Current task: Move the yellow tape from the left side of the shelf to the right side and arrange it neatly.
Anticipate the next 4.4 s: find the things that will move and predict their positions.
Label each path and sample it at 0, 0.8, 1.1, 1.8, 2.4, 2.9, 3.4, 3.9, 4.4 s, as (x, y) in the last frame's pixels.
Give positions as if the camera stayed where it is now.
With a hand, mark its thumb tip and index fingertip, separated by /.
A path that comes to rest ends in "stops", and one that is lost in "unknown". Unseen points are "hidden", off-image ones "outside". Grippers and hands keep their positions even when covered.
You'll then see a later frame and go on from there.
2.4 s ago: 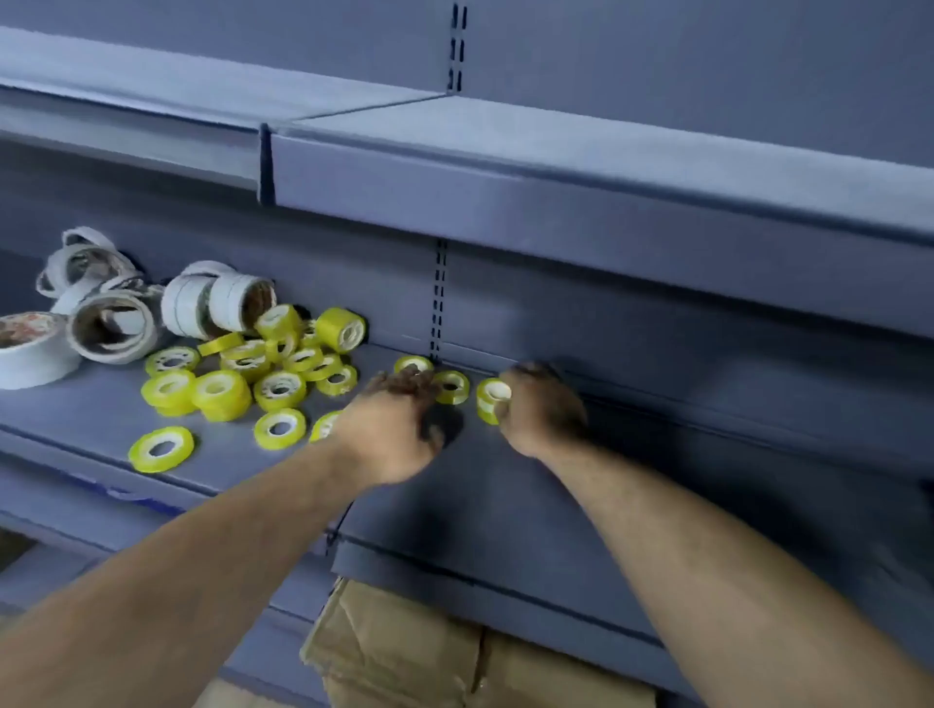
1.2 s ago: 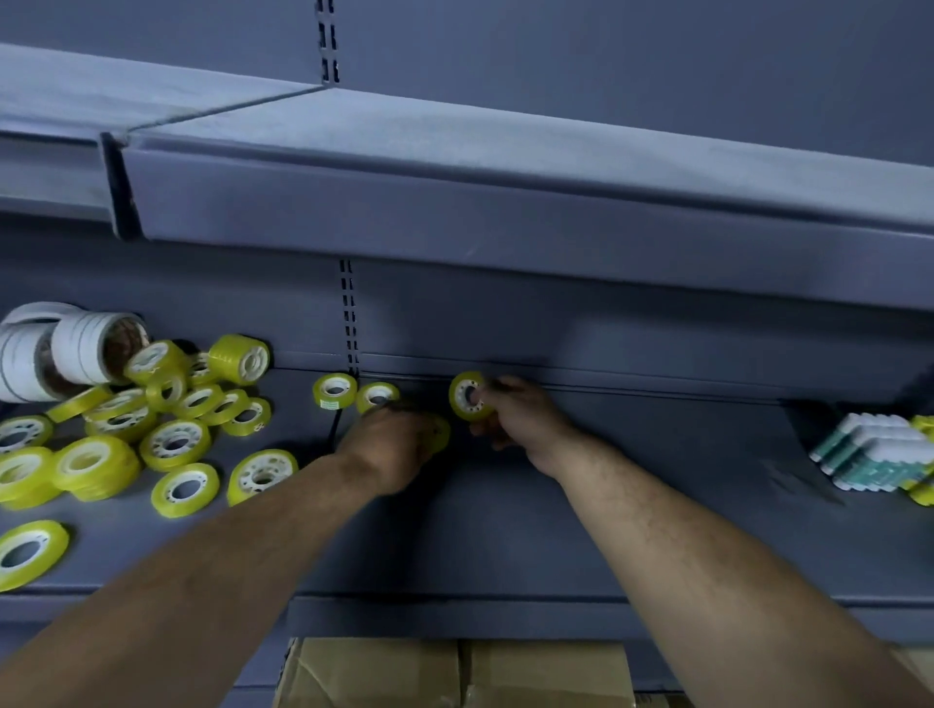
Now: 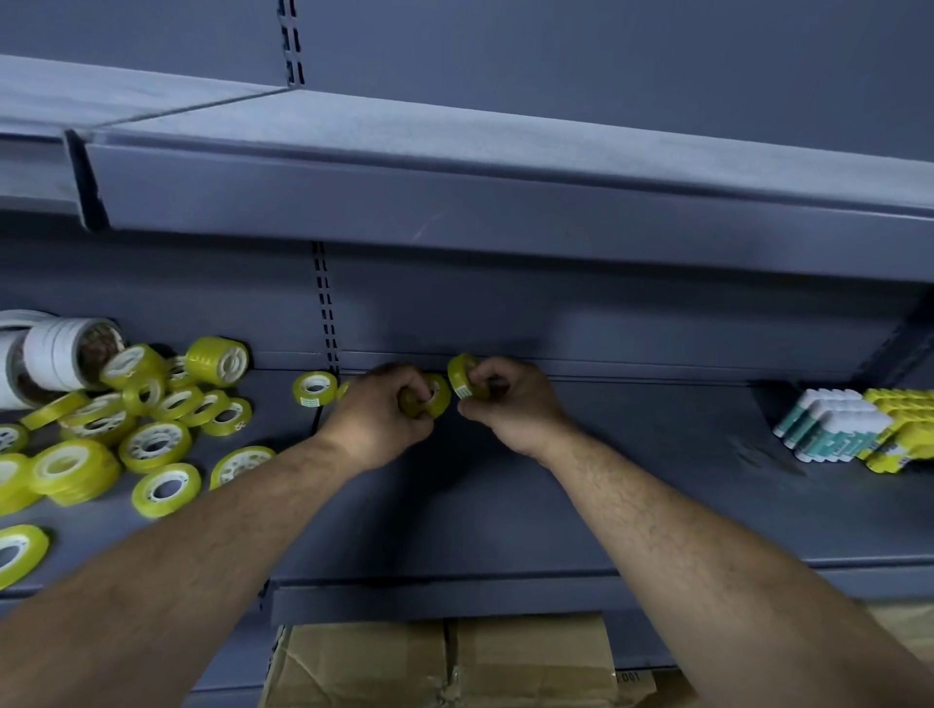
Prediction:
small yellow tape roll: (463, 377) (496, 404) (600, 414) (713, 422) hidden hidden hidden hidden hidden
small yellow tape roll: (426, 396) (468, 411) (525, 427) (657, 428) (733, 425) stops
left hand: (427, 424)/(426, 400) (493, 440)/(482, 370) (526, 451)/(522, 447) (671, 445)/(658, 442) (737, 433)/(728, 422) (735, 436)/(721, 430) (742, 436)/(725, 431) (738, 442)/(727, 428) (735, 445)/(740, 416)
right hand: (456, 405)/(466, 386) (486, 428)/(496, 404) (594, 436)/(605, 423) (733, 424)/(727, 439) (750, 458)/(757, 452) (772, 474)/(768, 460) stops

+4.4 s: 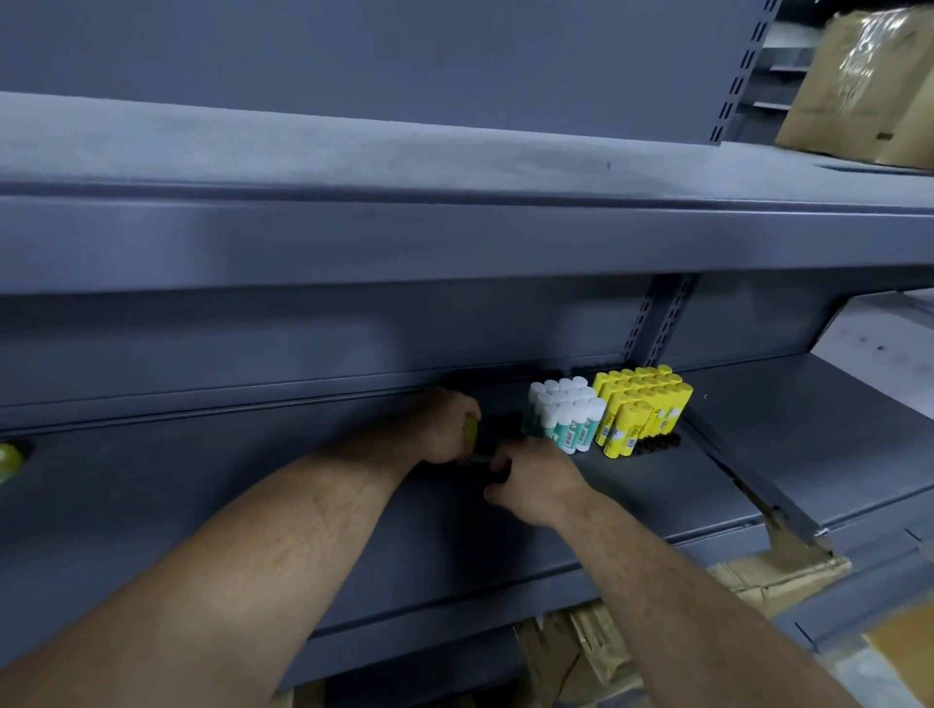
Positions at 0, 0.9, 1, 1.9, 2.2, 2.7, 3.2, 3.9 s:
small yellow tape roll: outside outside outside outside outside outside outside (244, 446)
small yellow tape roll: (6, 461) (6, 461) (6, 461) (6, 461) (0, 477) outside (95, 463) (318, 459)
left hand: (465, 453)/(479, 419) (116, 515)/(82, 443) (51, 535)/(18, 457) outside outside outside outside (216, 471)/(212, 469)
right hand: (487, 487)/(494, 466) (188, 496)/(189, 456) (139, 502)/(142, 461) outside outside outside (67, 444)/(82, 464) (316, 444)/(318, 456)

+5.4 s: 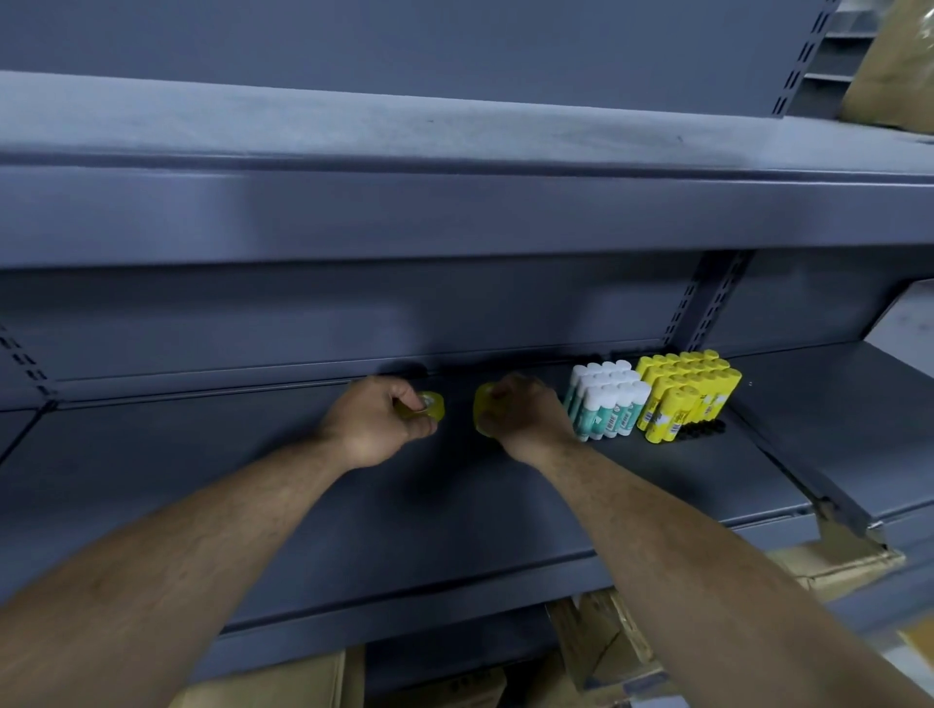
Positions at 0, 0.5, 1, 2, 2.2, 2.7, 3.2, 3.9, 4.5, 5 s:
small yellow tape roll: (428, 407) (426, 408) (424, 409) (496, 385) (525, 389) (521, 396) (531, 402) (520, 397) (512, 394) (512, 394)
small yellow tape roll: (487, 404) (490, 401) (487, 401) (516, 407) stops
left hand: (435, 424)/(423, 413) (435, 423)/(425, 414) (435, 427)/(421, 417) (500, 404)/(492, 390) (525, 408)/(518, 392) (523, 418)/(509, 401) (520, 418)/(542, 404) (513, 430)/(526, 417) (448, 448)/(438, 343) (161, 499)/(132, 418)
right hand: (488, 405)/(495, 398) (483, 418)/(499, 362) (482, 420)/(496, 391) (541, 439)/(547, 446) (558, 454)/(571, 459) (576, 455)/(585, 458) (574, 456)/(583, 458) (579, 459)/(585, 453) (468, 456)/(487, 466) (266, 479)/(264, 421)

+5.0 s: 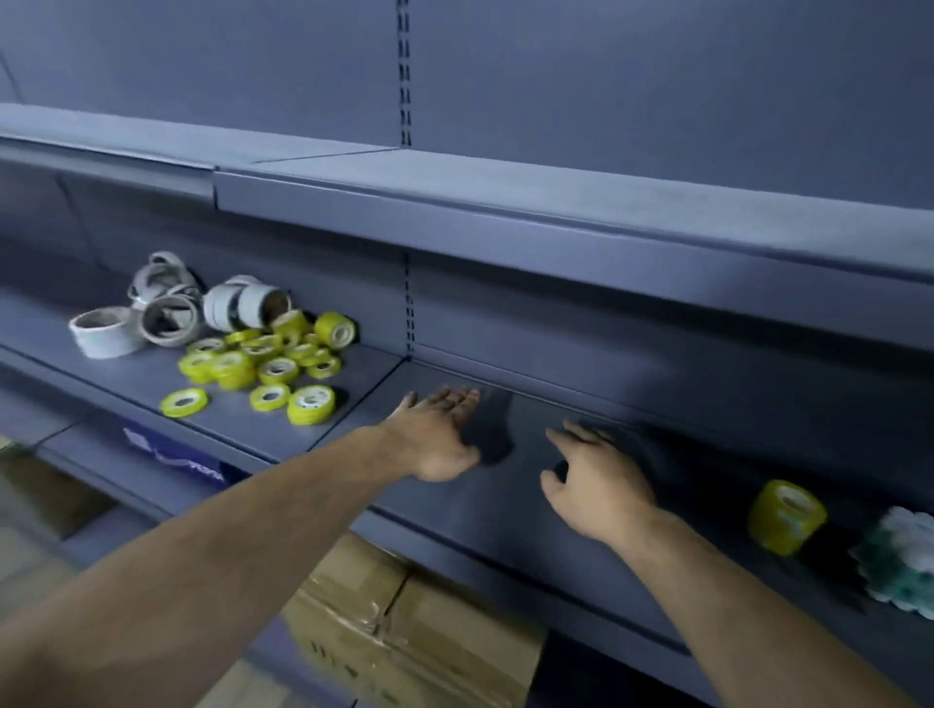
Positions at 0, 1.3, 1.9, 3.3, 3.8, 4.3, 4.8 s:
yellow tape roll with white core: (232, 362) (190, 347) (202, 333) (305, 353) (427, 394) (553, 450) (573, 447)
yellow tape roll with perforated white core: (311, 400) (291, 393) (291, 390) (383, 399) (527, 448) (676, 501) (662, 493)
left hand: (481, 445)/(477, 384) (220, 369)/(222, 351) (232, 367)/(241, 328) (323, 389)/(343, 346) (440, 430)/(459, 381) (552, 479)/(563, 451) (572, 479)/(584, 444)
right hand: (546, 465)/(551, 422) (285, 413)/(320, 375) (275, 409)/(311, 375) (346, 410)/(385, 375) (476, 452)/(532, 421) (635, 497)/(679, 485) (626, 494)/(668, 473)

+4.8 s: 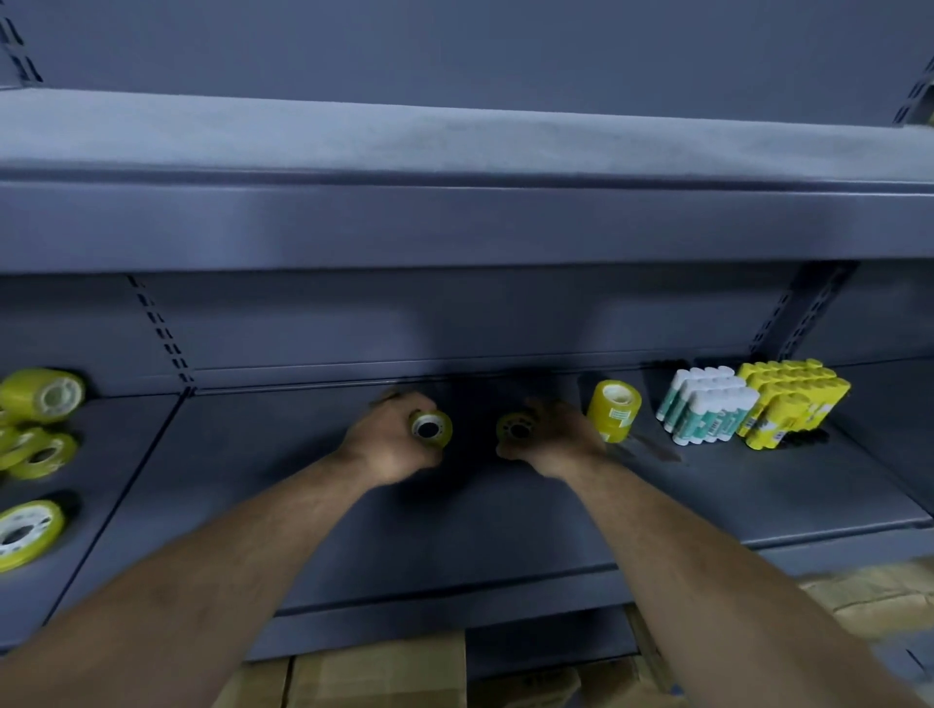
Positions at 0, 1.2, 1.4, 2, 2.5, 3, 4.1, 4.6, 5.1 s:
yellow tape roll with perforated white core: (20, 533) (20, 533) (20, 533) (20, 533) hidden hidden (4, 518) (1, 523) outside
left hand: (438, 459)/(438, 418) (451, 459)/(433, 426) (448, 458)/(430, 421) (306, 434)/(284, 378) (39, 502)/(38, 428) outside outside outside outside
right hand: (492, 450)/(519, 411) (506, 445)/(527, 411) (505, 449)/(527, 412) (347, 435)/(352, 395) (116, 483)/(141, 427) outside outside/(18, 480) outside/(13, 487) outside

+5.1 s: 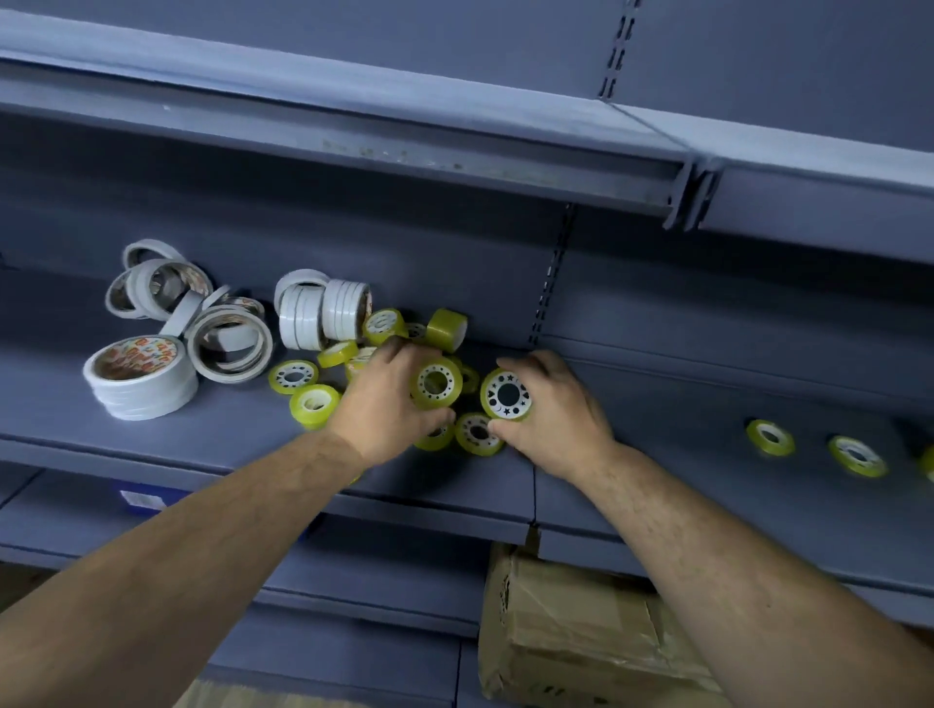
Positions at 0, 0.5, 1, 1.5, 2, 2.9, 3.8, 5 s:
yellow tape roll with white core: (436, 382) (653, 419) (817, 444) (789, 432) (786, 436) (789, 436) (823, 438) (823, 438)
yellow tape roll with perforated white core: (506, 394) (735, 452) outside outside (921, 444) (915, 447) (862, 450) (865, 447)
left hand: (455, 414)/(440, 352) (673, 452)/(666, 388) (840, 476)/(820, 447) (804, 458)/(789, 422) (798, 458)/(792, 424) (810, 468)/(791, 405) (824, 418)/(798, 362) (818, 424)/(785, 365)
right hand: (494, 424)/(503, 358) (721, 476)/(747, 420) outside (931, 483)/outside (912, 463)/(913, 417) (905, 464)/(904, 414) (870, 473)/(848, 437) (865, 470)/(840, 418)

